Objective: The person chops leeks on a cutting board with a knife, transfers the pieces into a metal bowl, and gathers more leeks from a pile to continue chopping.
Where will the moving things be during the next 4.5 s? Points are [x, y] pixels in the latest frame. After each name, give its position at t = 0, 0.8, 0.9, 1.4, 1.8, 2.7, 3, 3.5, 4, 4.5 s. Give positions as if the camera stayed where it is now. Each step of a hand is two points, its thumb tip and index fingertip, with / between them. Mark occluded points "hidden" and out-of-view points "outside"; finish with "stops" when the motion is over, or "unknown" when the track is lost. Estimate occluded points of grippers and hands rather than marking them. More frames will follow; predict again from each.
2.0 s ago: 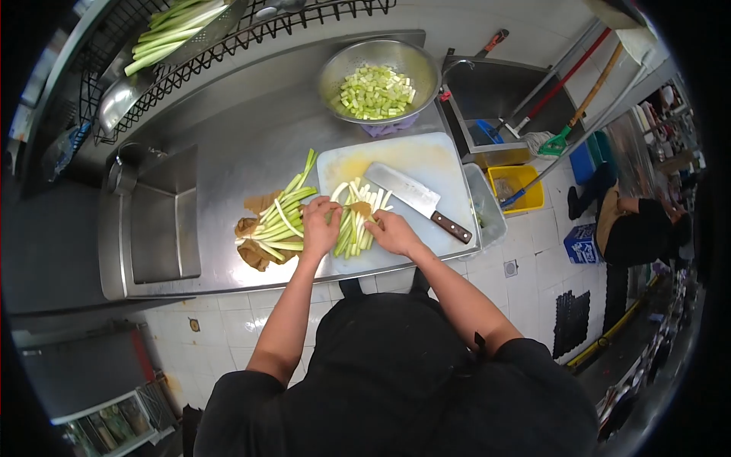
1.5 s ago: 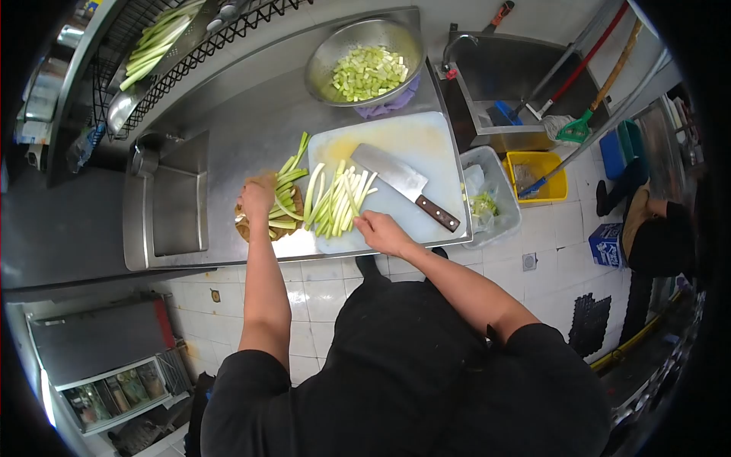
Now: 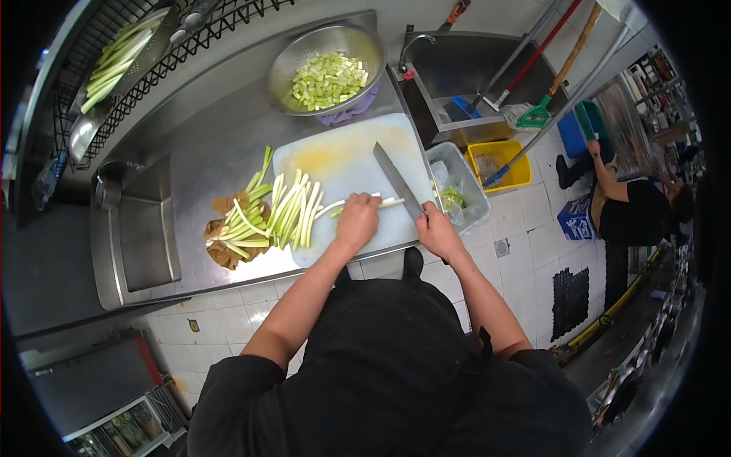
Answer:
cleaver with wooden handle: [405, 194] [407, 199] [406, 198] [414, 209] [418, 219] [444, 198] [466, 198] [412, 218] [400, 214] [398, 226]
small bunch of leek stalks: [368, 206] [362, 220] [367, 216] [383, 217] [388, 216] [377, 216] stops
left hand: [369, 208]/[373, 197] [350, 204]/[348, 193] [357, 211]/[357, 202] [388, 223]/[388, 209] [397, 214]/[400, 202] [383, 218]/[381, 204] [385, 213]/[381, 198] [386, 218]/[387, 203] [386, 217]/[387, 204] [379, 222]/[379, 209]
right hand: [421, 213]/[423, 206] [423, 225]/[428, 222] [422, 225]/[427, 222] [427, 242]/[433, 236] [433, 254]/[441, 247] [452, 225]/[458, 219] [466, 226]/[473, 220] [428, 255]/[434, 248] [420, 248]/[422, 241] [414, 262]/[420, 255]

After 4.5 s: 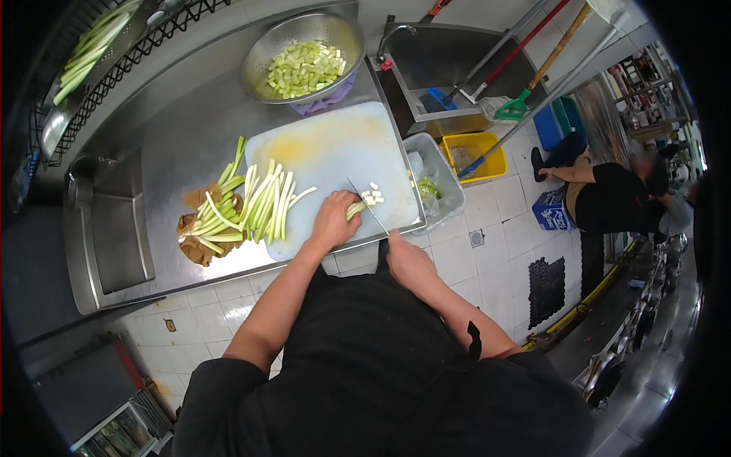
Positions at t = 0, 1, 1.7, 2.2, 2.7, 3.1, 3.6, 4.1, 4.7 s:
cleaver with wooden handle: [376, 217] [365, 224] [359, 230] [354, 212] [356, 218] [349, 232] [351, 239] [357, 210] [385, 215]
small bunch of leek stalks: [354, 209] [339, 217] [333, 220] [329, 216] [328, 224] [326, 222] [323, 226] [351, 197] [364, 181]
left hand: [356, 213]/[356, 199] [342, 219]/[341, 207] [336, 222]/[333, 211] [330, 218]/[329, 207] [316, 223]/[315, 212] [326, 227]/[326, 219] [324, 231]/[323, 223] [314, 224]/[309, 218] [386, 185]/[367, 162]
right hand: [393, 253]/[399, 246] [391, 258]/[396, 247] [387, 263]/[393, 254] [373, 237]/[376, 229] [382, 245]/[387, 237] [377, 263]/[380, 252] [381, 264]/[383, 254] [377, 237]/[381, 229] [386, 227]/[387, 231]

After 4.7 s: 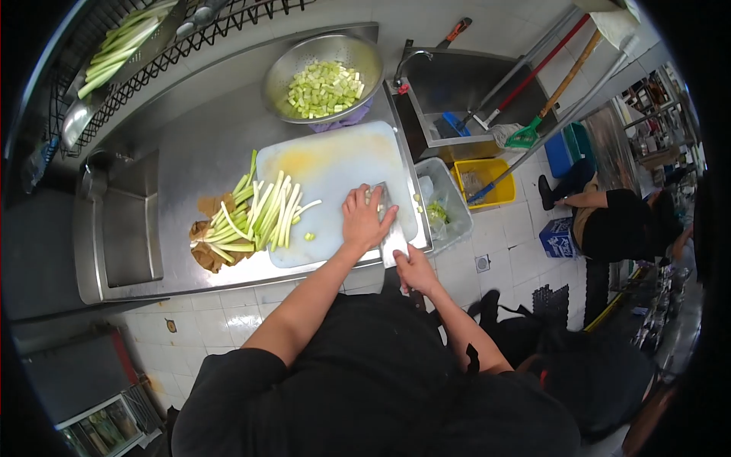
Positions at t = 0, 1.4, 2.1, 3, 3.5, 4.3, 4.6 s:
cleaver with wooden handle: [393, 238] [398, 227] [398, 224] [397, 221] [397, 225] [432, 224] [452, 228]
small bunch of leek stalks: hidden hidden hidden hidden hidden [319, 241] [345, 223]
left hand: [395, 208]/[379, 185] [318, 75]/[317, 72] [305, 96]/[301, 84] [292, 213]/[285, 200] [305, 215]/[303, 203] [313, 241]/[316, 224] [344, 226]/[345, 217]
right hand: [393, 249]/[393, 253] [401, 242]/[407, 249] [399, 241]/[403, 234] [397, 240]/[405, 233] [400, 242]/[406, 242] [435, 241]/[436, 241] [456, 243]/[456, 243]

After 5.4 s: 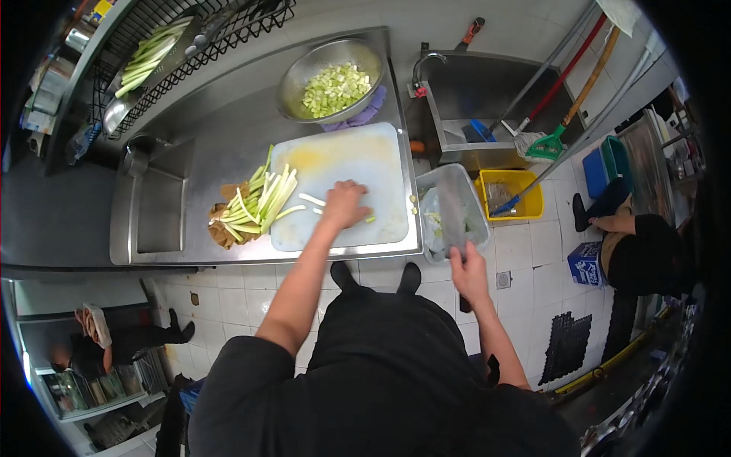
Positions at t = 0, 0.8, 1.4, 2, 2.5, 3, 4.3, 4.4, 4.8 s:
cleaver with wooden handle: [455, 228] [428, 209] [427, 226] [396, 220] [381, 229] [371, 235] [366, 235] [366, 235] [369, 211]
small bunch of leek stalks: [329, 208] [336, 216] [356, 216] [341, 220] [349, 223] stops
left hand: [364, 206]/[363, 191] [402, 221]/[406, 215] [351, 232]/[355, 230] [316, 208]/[319, 203] [351, 225]/[354, 214] [357, 224]/[361, 212] [352, 225]/[356, 213] stops
right hand: [452, 247]/[457, 243] [428, 213]/[434, 210] [424, 242]/[429, 244] [399, 237]/[407, 237] [392, 255]/[399, 252] [383, 270]/[390, 266] [381, 273]/[385, 266] [381, 272]/[384, 265] [378, 245]/[384, 237]

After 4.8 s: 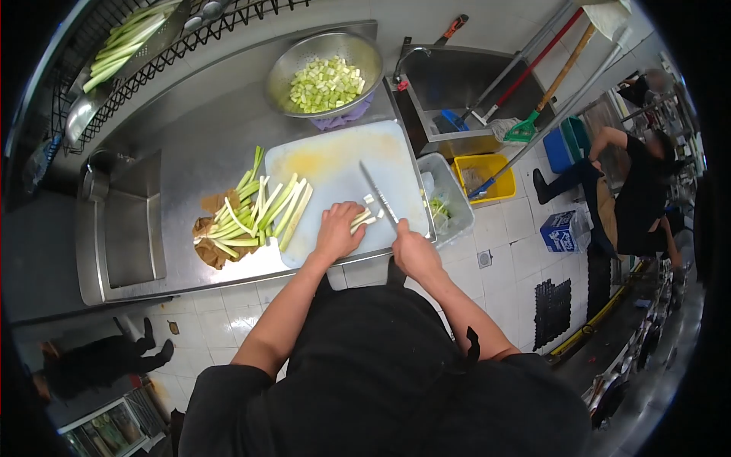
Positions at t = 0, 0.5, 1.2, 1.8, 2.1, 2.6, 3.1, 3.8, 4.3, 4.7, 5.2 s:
cleaver with wooden handle: [385, 206] [380, 234] [372, 235] [364, 226] [363, 225] [366, 228] [364, 238] [360, 244] [345, 227] [354, 247] [349, 229]
small bunch of leek stalks: [358, 221] [355, 225] [349, 229] [344, 230] [345, 228] [345, 227] [343, 229] [336, 235] [335, 235] [331, 237] [327, 230]
left hand: [361, 223]/[362, 208] [358, 227]/[359, 214] [353, 230]/[352, 218] [344, 238]/[339, 220] [344, 237]/[342, 221] [345, 232]/[343, 221] [345, 231]/[343, 221] [339, 238]/[335, 227] [339, 237]/[334, 226] [335, 240]/[330, 230] [329, 234]/[325, 225]
right hand: [399, 239]/[403, 230] [403, 266]/[403, 259] [395, 264]/[397, 256] [386, 254]/[389, 247] [384, 254]/[388, 247] [387, 255]/[391, 247] [391, 268]/[391, 260] [391, 272]/[389, 263] [371, 252]/[370, 242] [385, 275]/[382, 261] [368, 254]/[372, 246]

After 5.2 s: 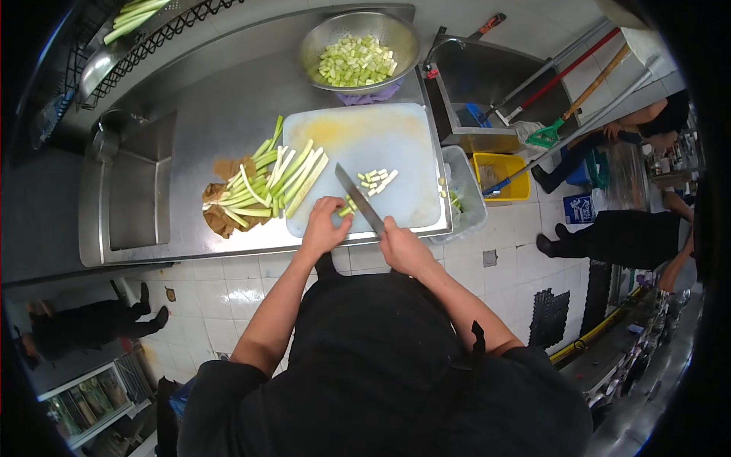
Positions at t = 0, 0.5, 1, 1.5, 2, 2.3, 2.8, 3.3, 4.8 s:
cleaver with wooden handle: [368, 209] [420, 182] [414, 166] [393, 218] [378, 233] [378, 234] [364, 225] [419, 209] [415, 134]
small bunch of leek stalks: [346, 208] [375, 193] [375, 193] [375, 193] [375, 193] [375, 193] [375, 193] [393, 197] hidden
left hand: [345, 212]/[342, 202] [338, 204]/[342, 200] [467, 168]/[465, 161] [352, 220]/[347, 210] [353, 224]/[352, 216] [352, 222]/[352, 217] [348, 222]/[348, 218] [408, 188]/[403, 184] [378, 35]/[370, 35]
right hand: [384, 237]/[389, 230] [422, 206]/[428, 201] [420, 208]/[424, 195] [415, 246]/[420, 240] [405, 261]/[411, 252] [405, 263]/[410, 255] [392, 250]/[392, 242] [424, 231]/[426, 230] [418, 146]/[414, 152]

